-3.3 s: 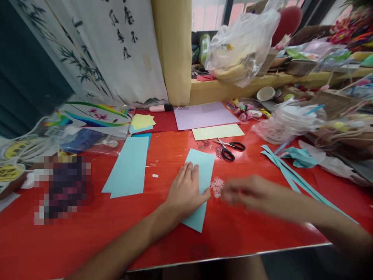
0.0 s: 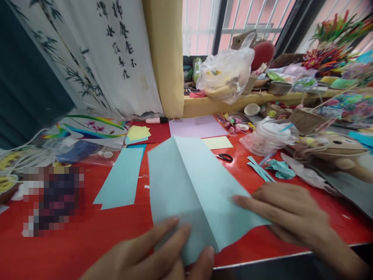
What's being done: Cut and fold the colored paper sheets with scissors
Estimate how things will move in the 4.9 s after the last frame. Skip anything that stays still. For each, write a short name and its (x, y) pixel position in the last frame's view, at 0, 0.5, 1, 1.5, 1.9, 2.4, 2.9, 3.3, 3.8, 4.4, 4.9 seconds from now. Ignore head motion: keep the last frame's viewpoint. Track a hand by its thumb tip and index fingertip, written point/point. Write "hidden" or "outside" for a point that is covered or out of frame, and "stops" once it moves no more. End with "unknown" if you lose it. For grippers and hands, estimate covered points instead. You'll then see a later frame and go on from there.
light blue creased paper sheet: (195, 194) (198, 218) (203, 216) (193, 224) (187, 225) (190, 227) (190, 228) (190, 228) (189, 228) (190, 227) (195, 221)
left hand: (178, 265)/(212, 272) (187, 187)/(186, 175) (186, 187)/(182, 173) (179, 188)/(177, 190) (182, 185)/(183, 187) (183, 187)/(184, 192) (182, 189)/(184, 193) (181, 188)/(182, 192) (182, 189)/(183, 194) (182, 190)/(183, 195) (181, 188)/(185, 184)
right hand: (251, 211)/(227, 202) (218, 201)/(211, 203) (187, 186)/(186, 172) (187, 182)/(189, 183) (186, 186)/(185, 188) (186, 189)/(187, 194) (187, 191)/(187, 195) (187, 190)/(186, 194) (187, 191)/(185, 195) (187, 192)/(185, 196) (190, 177)/(189, 172)

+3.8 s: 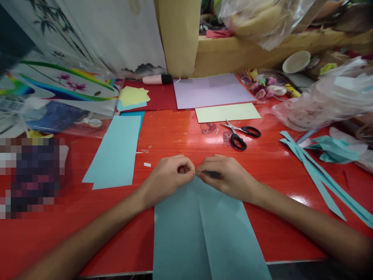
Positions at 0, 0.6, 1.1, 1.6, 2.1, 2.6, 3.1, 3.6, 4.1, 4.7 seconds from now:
light blue creased paper sheet: (202, 222) (204, 221) (209, 212) (207, 199) (213, 190) (216, 188) (215, 188) (213, 186) (215, 187) (212, 184)
left hand: (193, 172)/(195, 178) (193, 173)/(194, 178) (191, 170)/(196, 164) (192, 172)/(198, 157) (194, 174)/(195, 152) (197, 174)/(195, 152) (199, 174)/(200, 157) (196, 174)/(198, 155) (200, 175)/(200, 155) (201, 181)/(200, 156)
right hand: (199, 174)/(196, 178) (200, 176)/(196, 179) (203, 156)/(202, 149) (207, 171)/(198, 154) (206, 161)/(197, 147) (206, 161)/(197, 147) (207, 159)/(197, 145) (205, 163)/(197, 147) (205, 162)/(197, 147) (207, 157)/(200, 139)

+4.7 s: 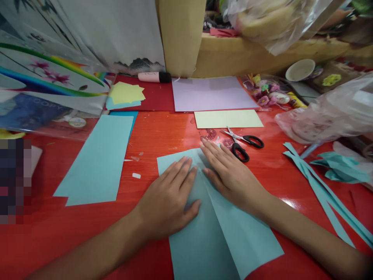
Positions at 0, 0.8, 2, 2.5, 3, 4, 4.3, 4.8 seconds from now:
light blue creased paper sheet: (211, 204) (211, 200) (209, 194) (209, 195) (205, 187) (206, 186) (204, 182) (202, 182)
left hand: (199, 200)/(198, 170) (199, 196)/(194, 164) (199, 196)/(194, 163) unknown

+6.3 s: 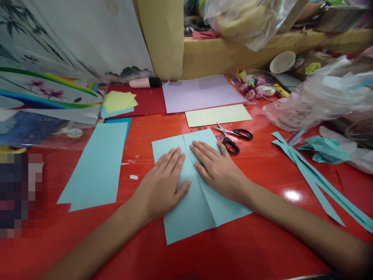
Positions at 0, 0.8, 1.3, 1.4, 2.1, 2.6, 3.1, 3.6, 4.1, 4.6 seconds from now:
light blue creased paper sheet: (197, 176) (198, 176) (195, 176) (195, 175) (193, 174) (189, 167) stops
left hand: (189, 181)/(185, 155) (192, 181)/(185, 156) (193, 190)/(186, 160) (193, 191)/(186, 160) (197, 193)/(188, 162) (192, 189)/(181, 159) (194, 190)/(181, 160) (192, 191)/(186, 161) stops
right hand: (197, 163)/(190, 148) (196, 163)/(189, 146) (197, 168)/(190, 151) (196, 171)/(189, 152) (194, 168)/(188, 150) (193, 174)/(190, 152) (193, 173)/(190, 151) (194, 177)/(190, 154) unknown

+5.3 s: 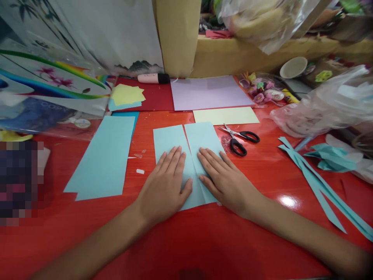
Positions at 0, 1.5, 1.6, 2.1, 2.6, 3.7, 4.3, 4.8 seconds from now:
light blue creased paper sheet: (193, 162) (194, 154) (193, 155) (191, 155) (191, 156) (190, 154) stops
right hand: (200, 177)/(197, 155) (196, 171)/(195, 148) (197, 171)/(193, 150) (196, 172)/(194, 149) (195, 183)/(197, 150) (197, 178)/(198, 149) (196, 178)/(193, 153) (201, 172)/(197, 146)

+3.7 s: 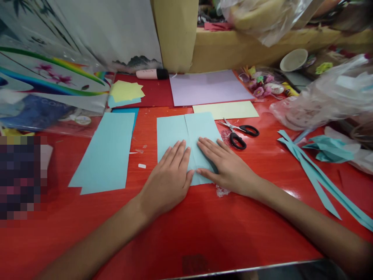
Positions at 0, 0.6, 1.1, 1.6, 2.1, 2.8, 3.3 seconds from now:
right hand: (197, 171)/(198, 143) (196, 171)/(193, 147) (201, 165)/(197, 140) (195, 175)/(192, 149) (194, 173)/(188, 148) (196, 170)/(189, 149) (196, 169)/(192, 148)

